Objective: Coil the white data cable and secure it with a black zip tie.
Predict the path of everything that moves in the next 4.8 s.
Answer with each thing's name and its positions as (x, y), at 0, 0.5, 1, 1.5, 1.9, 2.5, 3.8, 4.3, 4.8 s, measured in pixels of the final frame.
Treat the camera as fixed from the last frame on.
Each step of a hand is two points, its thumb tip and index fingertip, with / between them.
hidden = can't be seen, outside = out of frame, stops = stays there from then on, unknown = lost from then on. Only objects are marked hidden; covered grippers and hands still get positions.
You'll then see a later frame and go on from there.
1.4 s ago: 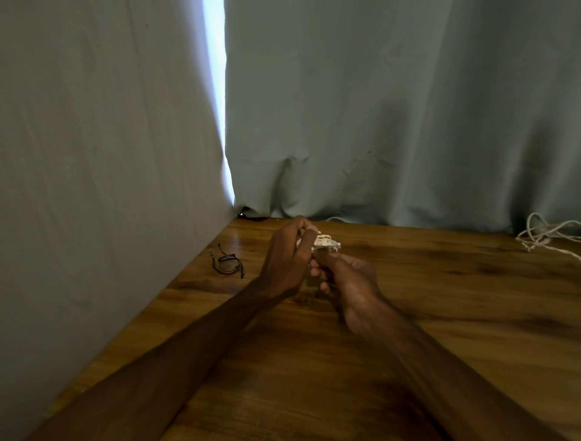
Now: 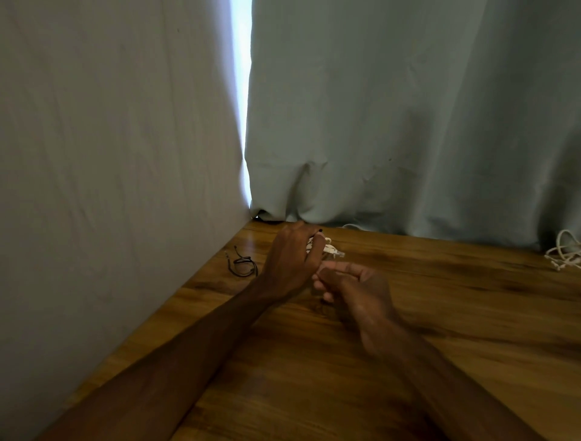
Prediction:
coiled white data cable: (323, 248) (321, 258) (330, 278) (335, 279) (335, 267) (335, 270) (333, 277) (331, 270) (332, 275)
black zip tie: hidden (332, 271) (332, 262) (344, 263) (342, 253) (340, 256) (342, 267) (344, 259) hidden
left hand: (322, 232)/(322, 244) (323, 239)/(321, 261) (330, 247)/(334, 271) (341, 248)/(338, 273) (335, 236)/(335, 258) (332, 239)/(325, 260) (343, 254)/(334, 263) (346, 262)/(339, 264) (346, 274)/(340, 269)
right hand: (321, 272)/(321, 267) (335, 281)/(327, 264) (341, 253)/(333, 245) (351, 250)/(346, 249) (349, 239)/(347, 239) (347, 244)/(345, 242) (348, 256)/(340, 247) (350, 262)/(345, 255) (350, 273)/(348, 272)

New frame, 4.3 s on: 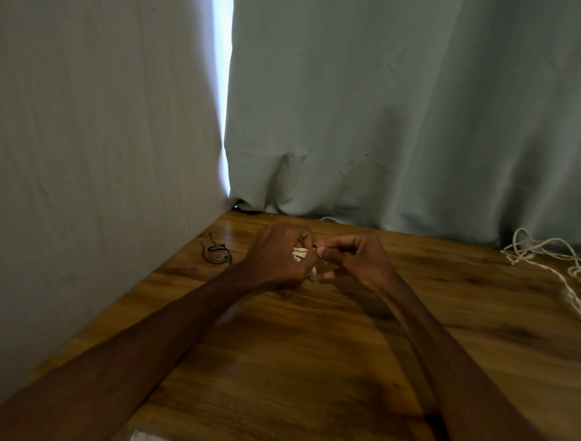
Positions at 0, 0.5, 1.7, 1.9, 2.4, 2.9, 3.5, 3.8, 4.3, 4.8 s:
left hand: (316, 251)/(310, 253) (316, 263)/(311, 258) (312, 235)/(305, 242) (310, 234)/(304, 239) (310, 235)/(306, 241) (312, 235)/(307, 239) (312, 237)/(308, 240) (311, 239)/(306, 241) (308, 240)/(306, 241) (307, 239)/(307, 235)
right hand: (320, 251)/(316, 245) (321, 262)/(319, 261) (318, 235)/(322, 236) (318, 236)/(319, 233) (321, 243)/(322, 235) (321, 242)/(322, 234) (319, 244)/(322, 237) (318, 245)/(321, 236) (316, 249)/(317, 241) (317, 248)/(316, 241)

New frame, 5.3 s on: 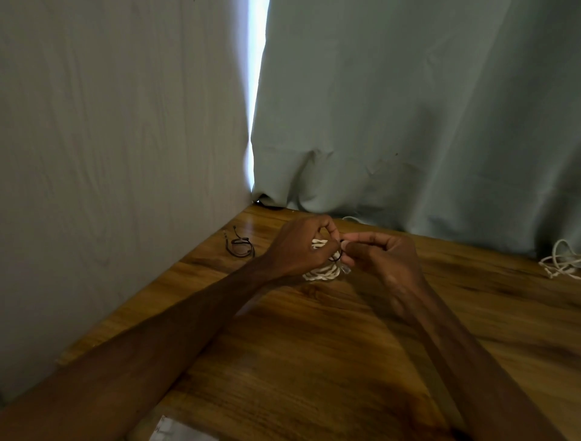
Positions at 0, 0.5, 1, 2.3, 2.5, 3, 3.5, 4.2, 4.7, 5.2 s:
coiled white data cable: (325, 261) (327, 260) (328, 261) (353, 279) (350, 266) (348, 266) (343, 253) stops
black zip tie: (339, 255) hidden hidden (360, 253) (359, 242) (358, 241) (354, 231) (355, 231) (351, 230) (354, 234)
left hand: (336, 240)/(336, 239) (345, 257)/(336, 242) (349, 258)/(338, 247) (358, 260)/(358, 266) (356, 248)/(354, 260) (357, 245)/(353, 256) (350, 236)/(352, 233) (349, 235)/(346, 238) (346, 232)/(343, 237) (349, 238)/(350, 235)
right hand: (344, 247)/(346, 240) (346, 253)/(344, 244) (348, 253)/(344, 247) (370, 239)/(364, 240) (371, 234)/(364, 233) (369, 229)/(364, 228) (364, 229)/(362, 224) (365, 226)/(364, 223) (365, 234)/(360, 227) (364, 239)/(359, 227)

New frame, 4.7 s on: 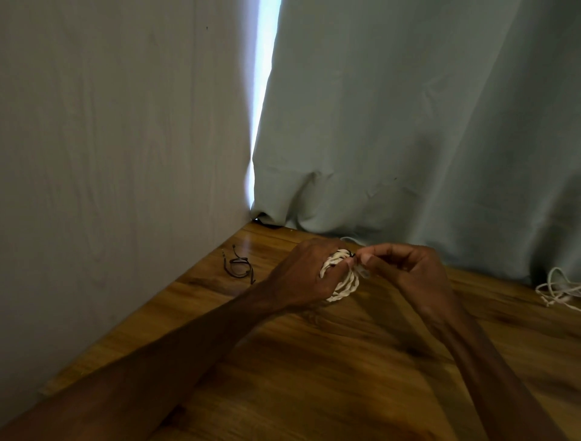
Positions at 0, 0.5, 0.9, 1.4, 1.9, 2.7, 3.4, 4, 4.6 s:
coiled white data cable: (340, 275) (342, 279) (342, 280) (343, 283) (343, 284) (343, 288) (343, 292) stops
black zip tie: (352, 255) (355, 260) (356, 259) (356, 262) (355, 262) (356, 266) (355, 270) (354, 269) hidden
left hand: (347, 257)/(344, 261) (350, 263)/(351, 260) (350, 263)/(350, 261) (352, 265)/(354, 265) (352, 265)/(351, 268) (353, 270)/(352, 272) (352, 272)/(349, 277) stops
right hand: (367, 260)/(362, 253) (366, 265)/(361, 252) (365, 262)/(361, 252) (365, 259)/(359, 256) (362, 263)/(359, 257) (368, 268)/(361, 261) (364, 268)/(358, 269) stops

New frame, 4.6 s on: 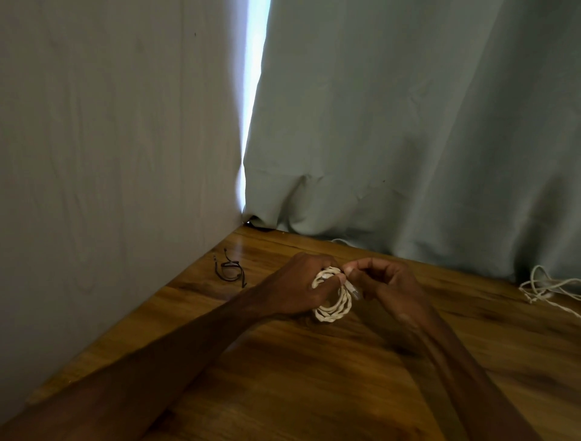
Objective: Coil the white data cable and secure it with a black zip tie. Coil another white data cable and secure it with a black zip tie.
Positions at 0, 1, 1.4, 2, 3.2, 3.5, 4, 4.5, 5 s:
coiled white data cable: (331, 295) (419, 323) outside outside outside outside stops
black zip tie: hidden (420, 301) outside hidden hidden hidden outside stops
long twisted white data cable: (551, 287) (551, 287) (551, 287) (551, 287) outside outside outside (532, 311) (525, 307)
left hand: (341, 274)/(342, 278) (332, 263)/(335, 288) (439, 339)/(429, 350) (563, 416)/(568, 408) (515, 378)/(519, 373) (444, 334)/(451, 336) (450, 337)/(459, 304) (430, 320)/(433, 308) (479, 361)/(481, 333)
right hand: (350, 272)/(346, 269) (437, 313)/(439, 307) outside outside outside outside (474, 345)/(463, 329) (537, 331)/(534, 320) (509, 316)/(500, 341)

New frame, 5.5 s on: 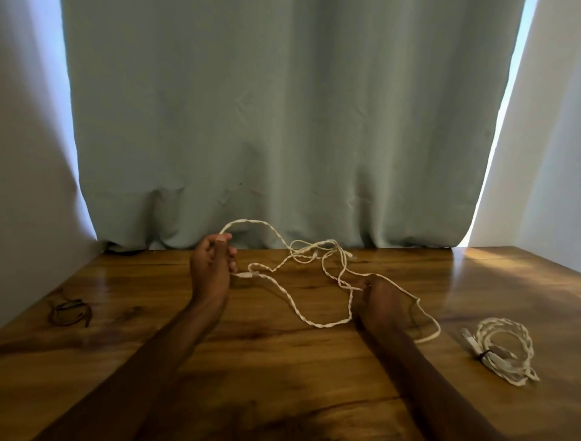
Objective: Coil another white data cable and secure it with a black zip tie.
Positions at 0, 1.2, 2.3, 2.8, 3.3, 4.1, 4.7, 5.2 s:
long twisted white data cable: (325, 268) (305, 279) (296, 277) (300, 288) (298, 283) (294, 274) (299, 277) (284, 270)
left hand: (222, 237)/(231, 238) (279, 256)/(286, 261) (194, 219)/(200, 217) (302, 275)/(292, 255) (283, 265)/(286, 261) (264, 251)/(254, 256) (312, 290)/(298, 287) (272, 261)/(263, 269)
right hand: (359, 293)/(355, 293) (312, 283)/(315, 268) (299, 283)/(297, 273) (294, 282)/(293, 286) (289, 285)/(285, 274) (299, 289)/(301, 269) (286, 274)/(282, 261) (303, 278)/(302, 264)

